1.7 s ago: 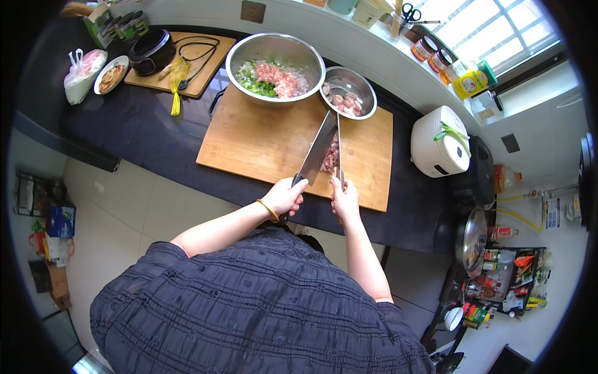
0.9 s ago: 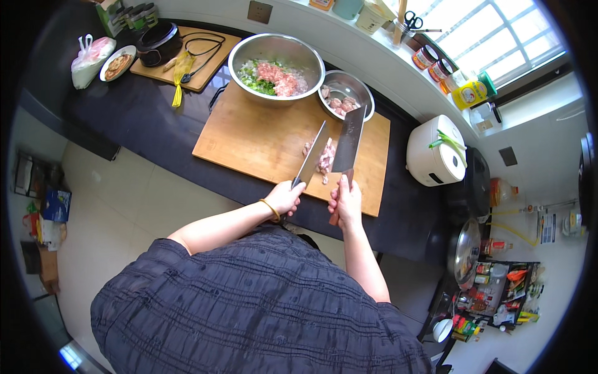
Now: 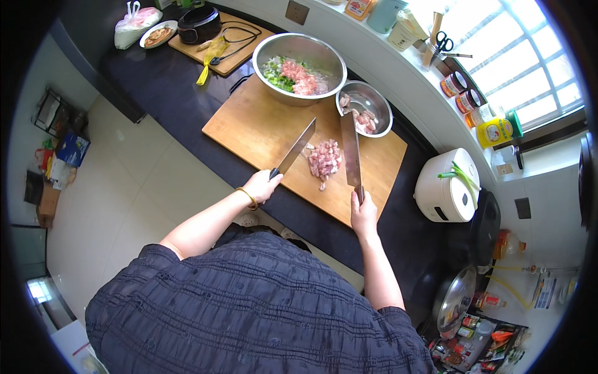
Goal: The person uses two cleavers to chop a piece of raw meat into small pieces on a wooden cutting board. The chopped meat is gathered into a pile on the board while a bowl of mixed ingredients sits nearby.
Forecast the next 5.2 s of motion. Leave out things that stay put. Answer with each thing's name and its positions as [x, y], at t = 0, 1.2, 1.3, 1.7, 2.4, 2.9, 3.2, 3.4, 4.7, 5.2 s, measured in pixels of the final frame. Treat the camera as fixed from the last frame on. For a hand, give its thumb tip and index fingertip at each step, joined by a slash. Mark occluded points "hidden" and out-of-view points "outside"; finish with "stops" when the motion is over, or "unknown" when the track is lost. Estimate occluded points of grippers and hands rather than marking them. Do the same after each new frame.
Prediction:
black-handled cleaver: [295, 151] [296, 142] [293, 140] [277, 141] [301, 154] [301, 154] [300, 154] [300, 153] stops
wooden-handled cleaver: [352, 154] [343, 164] [333, 163] [319, 168] [349, 160] [344, 161] [340, 159] [348, 143] [344, 154] [333, 162]
left hand: [282, 177]/[273, 186] [286, 172]/[278, 183] [284, 168]/[278, 180] [271, 160]/[271, 172] [291, 183]/[282, 192] stops
right hand: [350, 193]/[356, 197] [345, 200]/[345, 208] [335, 201]/[336, 210] [321, 207]/[321, 216] [352, 192]/[358, 197] [349, 190]/[355, 196] [346, 189]/[353, 196] [351, 183]/[355, 188] [350, 187]/[355, 196] [340, 194]/[348, 198]

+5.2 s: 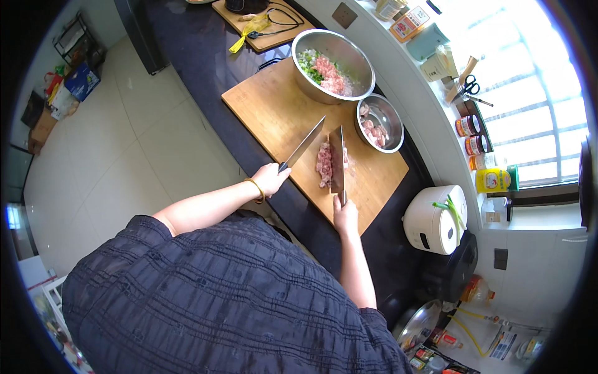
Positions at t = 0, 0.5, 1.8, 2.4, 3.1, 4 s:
black-handled cleaver: [305, 145] [303, 144] [294, 121] [290, 116] [286, 108] [285, 113]
wooden-handled cleaver: [337, 164] [340, 163] [353, 156] [342, 162] [335, 165] [351, 170]
left hand: [291, 171]/[278, 180] [290, 170]/[277, 181] [273, 143]/[259, 139] [264, 131]/[256, 121] [284, 144]/[286, 126] [261, 133]/[253, 131]
right hand: [336, 196]/[342, 202] [336, 194]/[341, 201] [346, 194]/[348, 201] [336, 198]/[340, 205] [334, 200]/[340, 206] [348, 201]/[349, 214]

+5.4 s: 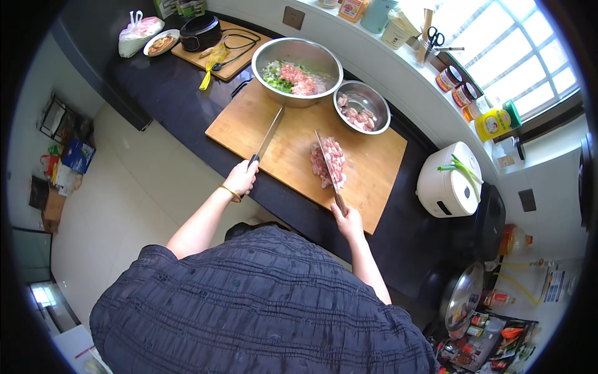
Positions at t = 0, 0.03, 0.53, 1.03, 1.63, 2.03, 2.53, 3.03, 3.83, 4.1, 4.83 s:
black-handled cleaver: [269, 135] [270, 134] [270, 136] [268, 134] [312, 149] [315, 143] [313, 142] [317, 143] [319, 144] [314, 140] [315, 145]
wooden-handled cleaver: [328, 166] [328, 165] [334, 159] [325, 164] [370, 177] [371, 176] [370, 177] [355, 176] stops
left hand: [258, 162]/[255, 173] [258, 162]/[255, 173] [257, 163]/[254, 174] [257, 160]/[255, 172] [294, 174]/[287, 187] [299, 171]/[288, 185] [298, 170]/[290, 185] [303, 170]/[297, 187] [308, 167]/[296, 180] [299, 164]/[288, 170] [304, 168]/[296, 178]
right hand: [333, 205]/[342, 215] [333, 205]/[342, 215] [339, 198]/[341, 213] [331, 196]/[333, 211] [367, 215]/[359, 229] [371, 216]/[365, 230] [374, 214]/[370, 229] [356, 209]/[354, 223] stops

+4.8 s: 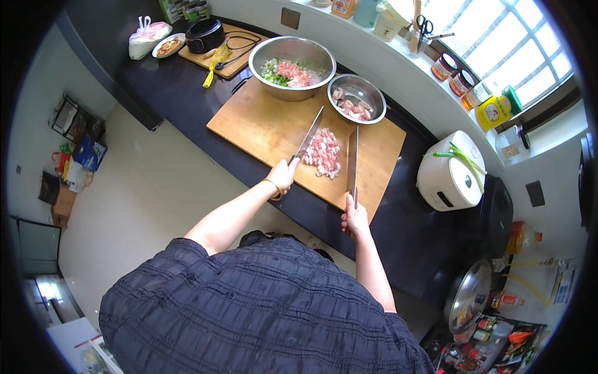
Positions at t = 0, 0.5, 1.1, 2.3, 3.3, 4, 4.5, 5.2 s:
black-handled cleaver: [309, 135] [312, 142] [311, 140] [310, 131] [310, 138] [292, 146] stops
wooden-handled cleaver: [353, 163] [349, 163] [350, 163] [350, 163] [353, 163] [341, 157] [341, 145] [340, 139]
pile of chopped raw meat: [323, 152] [323, 152] [323, 152] [323, 152] [323, 152] [320, 149] [311, 156] [311, 156]
left hand: [299, 157]/[292, 168] [304, 165]/[297, 176] [302, 164]/[293, 175] [298, 157]/[289, 169] [294, 164]/[286, 177] [281, 172]/[279, 188] [283, 169]/[282, 186] [289, 170]/[285, 187]
right hand: [349, 195]/[346, 212] [349, 194]/[348, 211] [350, 193]/[349, 209] [350, 194]/[348, 210] [353, 193]/[349, 209] [328, 183]/[316, 197] [344, 179]/[347, 197] [355, 165]/[359, 185]

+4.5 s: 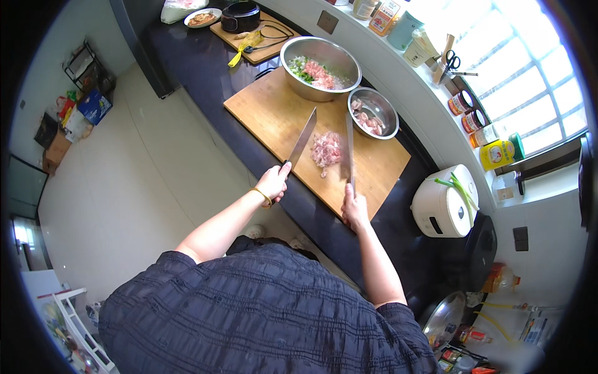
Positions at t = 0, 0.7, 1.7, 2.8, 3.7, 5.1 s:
wooden-handled cleaver: [349, 151] [350, 145] [342, 147] [336, 142] [328, 159] [326, 148]
right hand: [346, 184]/[345, 203] [359, 174]/[358, 194] [350, 177]/[348, 196] [344, 177]/[345, 196] [338, 188]/[342, 205] [340, 178]/[343, 197]

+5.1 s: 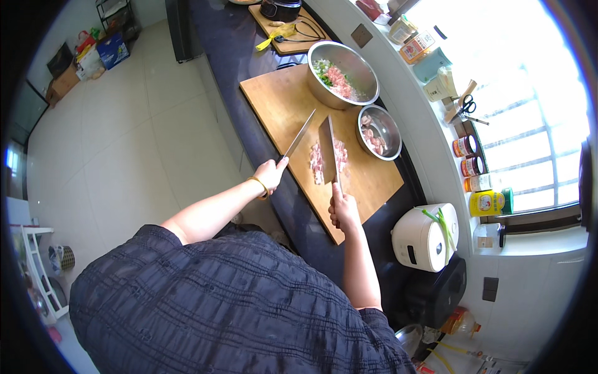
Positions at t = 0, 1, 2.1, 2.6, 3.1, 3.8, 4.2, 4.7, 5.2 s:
wooden-handled cleaver: [329, 153] [321, 164] [344, 149] [337, 152] [342, 160] [349, 152] [353, 145] [343, 152] [350, 162]
right hand: [334, 186]/[332, 204] [325, 195]/[322, 214] [338, 185]/[335, 204] [346, 183]/[343, 203] [347, 185]/[343, 205] [354, 181]/[349, 201] [349, 181]/[346, 201] [349, 182]/[346, 201] [351, 187]/[350, 206]

